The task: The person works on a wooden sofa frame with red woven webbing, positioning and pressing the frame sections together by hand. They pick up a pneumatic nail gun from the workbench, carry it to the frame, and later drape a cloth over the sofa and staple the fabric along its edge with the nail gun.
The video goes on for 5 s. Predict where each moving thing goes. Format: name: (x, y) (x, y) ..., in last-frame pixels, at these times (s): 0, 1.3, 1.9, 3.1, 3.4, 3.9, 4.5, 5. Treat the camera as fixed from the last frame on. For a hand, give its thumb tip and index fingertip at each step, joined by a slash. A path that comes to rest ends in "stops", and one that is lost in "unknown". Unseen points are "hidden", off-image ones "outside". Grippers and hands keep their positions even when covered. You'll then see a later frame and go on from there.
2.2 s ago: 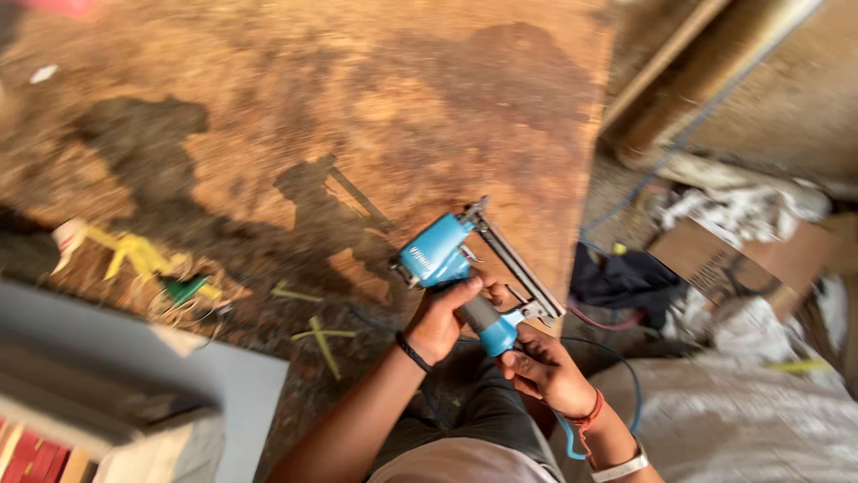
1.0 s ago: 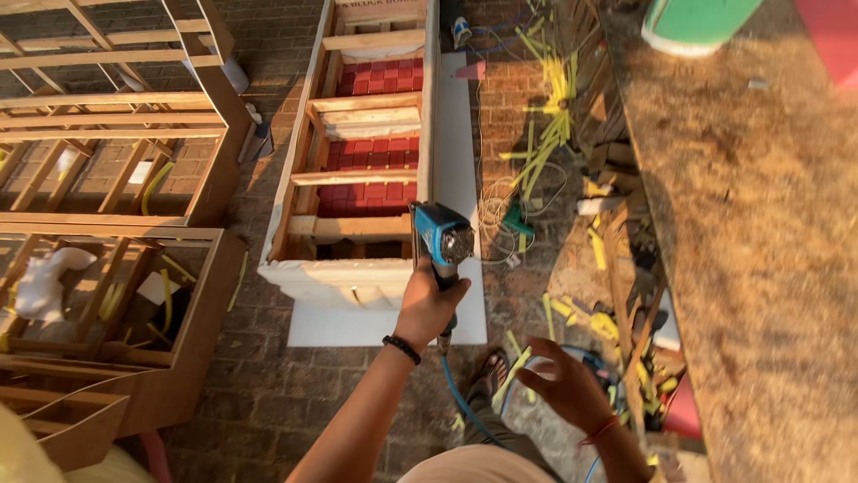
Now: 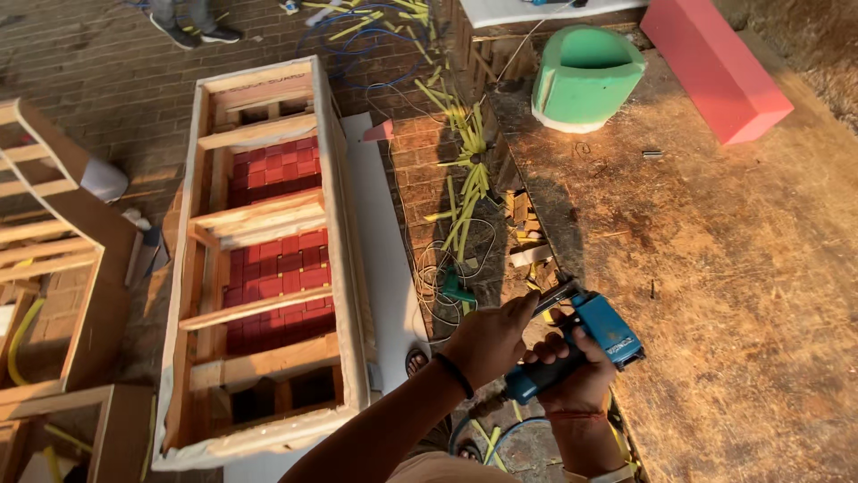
blue pneumatic nail gun with air hose: (574, 338) (645, 175) (673, 189) (641, 152) (639, 161) (612, 156) (526, 118) (532, 122)
strip of metal staples: hidden hidden hidden hidden hidden (567, 112) (498, 98) (522, 106)
left hand: (524, 341)/(537, 291) (586, 193)/(582, 193) (606, 194)/(612, 190) (558, 110)/(554, 117) (561, 104)/(558, 105) (573, 116)/(570, 113) (505, 107)/(495, 103) (510, 116)/(508, 112)
right hand: (581, 329)/(556, 314) (652, 210)/(632, 200) (683, 231)/(664, 220) (659, 180)/(641, 172) (654, 189)/(633, 180) (631, 179)/(611, 171) (551, 135)/(528, 134) (552, 141)/(532, 137)

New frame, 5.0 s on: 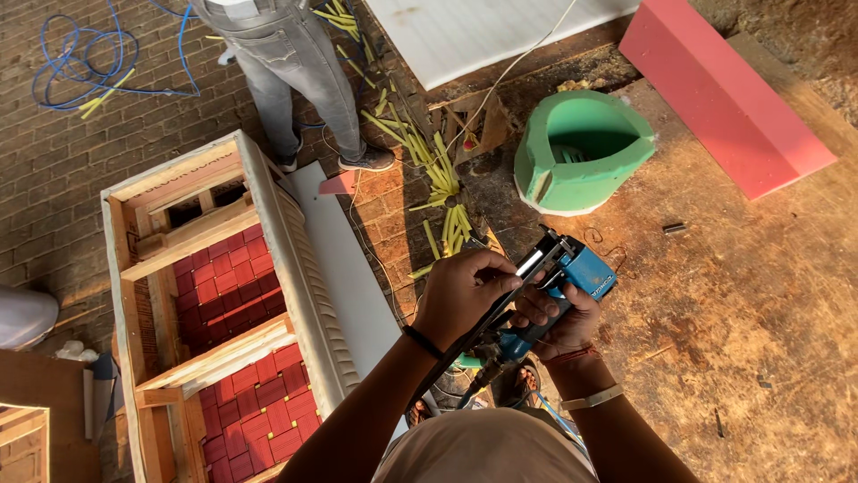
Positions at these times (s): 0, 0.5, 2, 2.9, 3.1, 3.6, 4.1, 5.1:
blue pneumatic nail gun with air hose: (550, 295) (590, 280) (614, 305) (606, 294) stops
left hand: (516, 282)/(511, 272) (468, 296)/(484, 289) (434, 300)/(441, 298) (393, 263)/(403, 261) (342, 259)/(353, 254) (173, 333)/(184, 323) (123, 353)/(133, 344) (68, 363)/(77, 356)
right hand: (571, 286)/(542, 278) (618, 268)/(590, 259) (596, 330)/(609, 290) (522, 318)/(514, 289) (451, 305)/(441, 284) (274, 308)/(266, 291) (233, 242)/(236, 234) (140, 234)/(142, 234)

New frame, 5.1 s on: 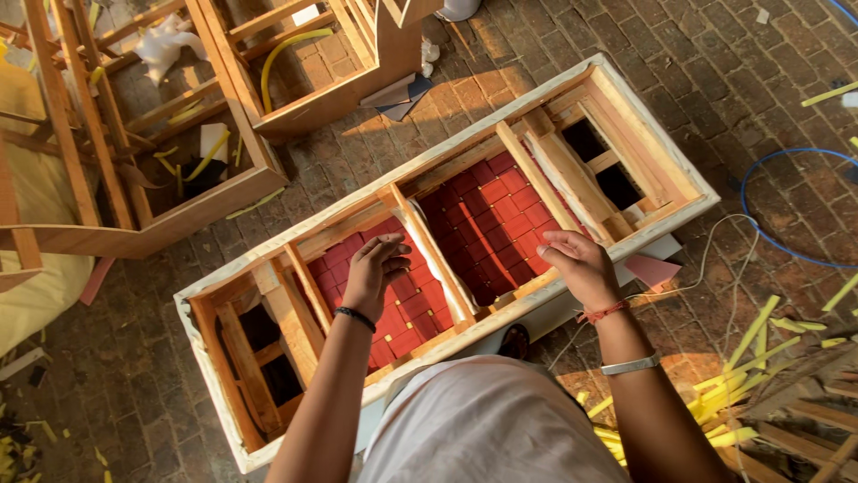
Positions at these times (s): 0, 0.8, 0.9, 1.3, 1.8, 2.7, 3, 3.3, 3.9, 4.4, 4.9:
left hand: (392, 239)/(400, 238) (418, 237)/(421, 241) (413, 235)/(421, 238) (422, 250)/(429, 250) (509, 276)/(508, 269) (659, 400)/(674, 414) (626, 361)/(642, 372) (563, 312)/(576, 315) (502, 305)/(513, 305) (532, 355)/(543, 360) (572, 381)/(585, 392)
right hand: (545, 249)/(547, 236) (562, 276)/(562, 269) (558, 276)/(559, 267) (552, 284)/(558, 269) (617, 347)/(621, 334) outside outside (701, 469)/(703, 445) (620, 398)/(634, 379) outside/(654, 478) outside

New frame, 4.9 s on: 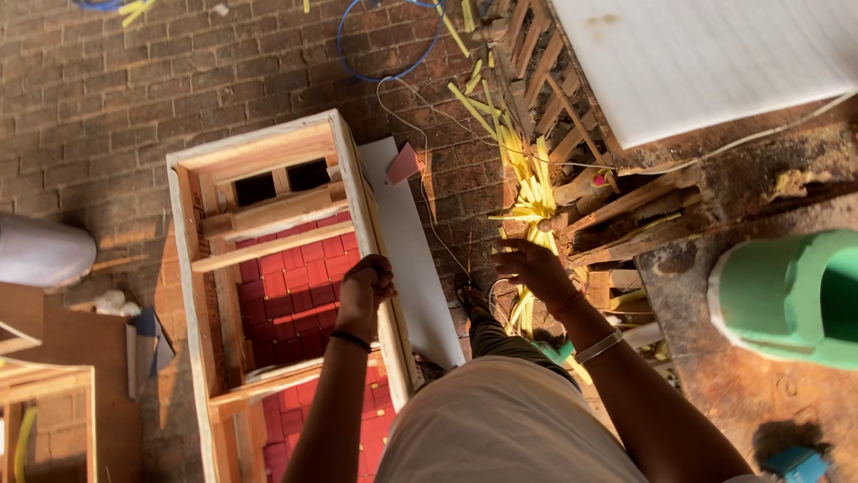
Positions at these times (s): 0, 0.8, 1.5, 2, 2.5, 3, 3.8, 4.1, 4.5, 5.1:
black smartphone: hidden hidden (298, 360) outside outside outside outside outside outside (339, 313)
left hand: (376, 279)/(384, 272) (312, 346)/(311, 335) outside outside outside outside outside outside outside outside
right hand: (506, 257)/(500, 250) (499, 277)/(490, 280) (297, 334)/(286, 337) outside outside outside outside outside outside (338, 314)/(338, 308)

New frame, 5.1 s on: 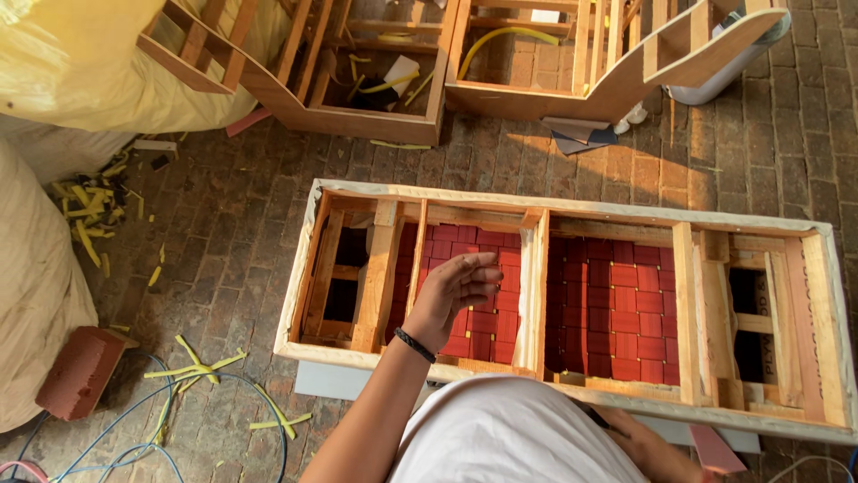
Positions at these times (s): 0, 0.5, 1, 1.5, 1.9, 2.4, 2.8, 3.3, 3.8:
black smartphone: (594, 415) (504, 394) (579, 420) (568, 417) (596, 429) (619, 454) hidden hidden hidden
left hand: (468, 256)/(492, 259) (493, 250)/(518, 253) (468, 256)/(493, 258) (466, 260)/(490, 262) (464, 260)/(486, 260) (476, 258)/(499, 263) (480, 264)/(504, 267) (459, 289)/(478, 289) (402, 330)/(416, 323)
right hand: (597, 423)/(595, 408) (533, 420)/(479, 364) (596, 433)/(541, 397) (567, 432)/(551, 410) (597, 439)/(582, 435) (589, 410)/(607, 458) (586, 399)/(602, 384) (560, 356)/(561, 334) (515, 341)/(514, 323)

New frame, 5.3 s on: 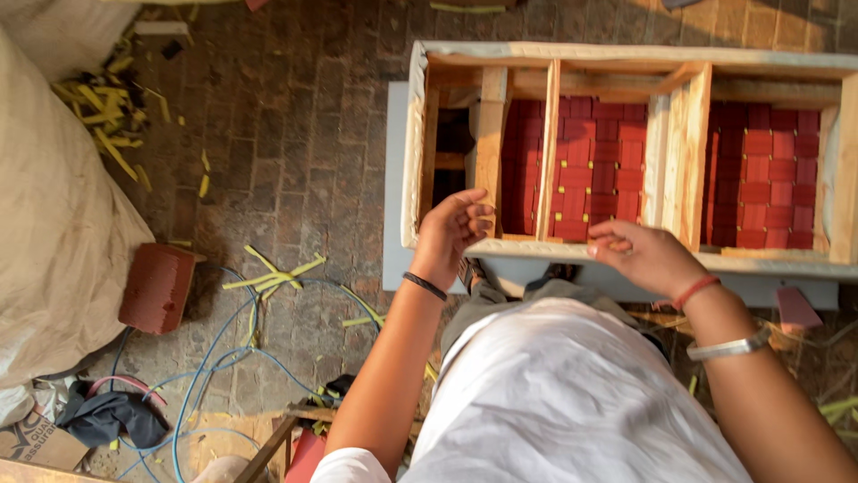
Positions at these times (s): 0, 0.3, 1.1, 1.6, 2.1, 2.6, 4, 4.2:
left hand: (466, 194)/(483, 195) (472, 216)/(490, 214) (550, 235)/(564, 235) (522, 264)/(516, 261) (536, 237)/(518, 229) (536, 243)/(525, 239) (506, 205)/(517, 212) (502, 208)/(517, 215)
right hand: (592, 252)/(592, 238) (596, 269)/(597, 255) (705, 318)/(699, 311) (624, 288)/(619, 287) (571, 240)/(577, 246) (563, 251)/(574, 262) stops

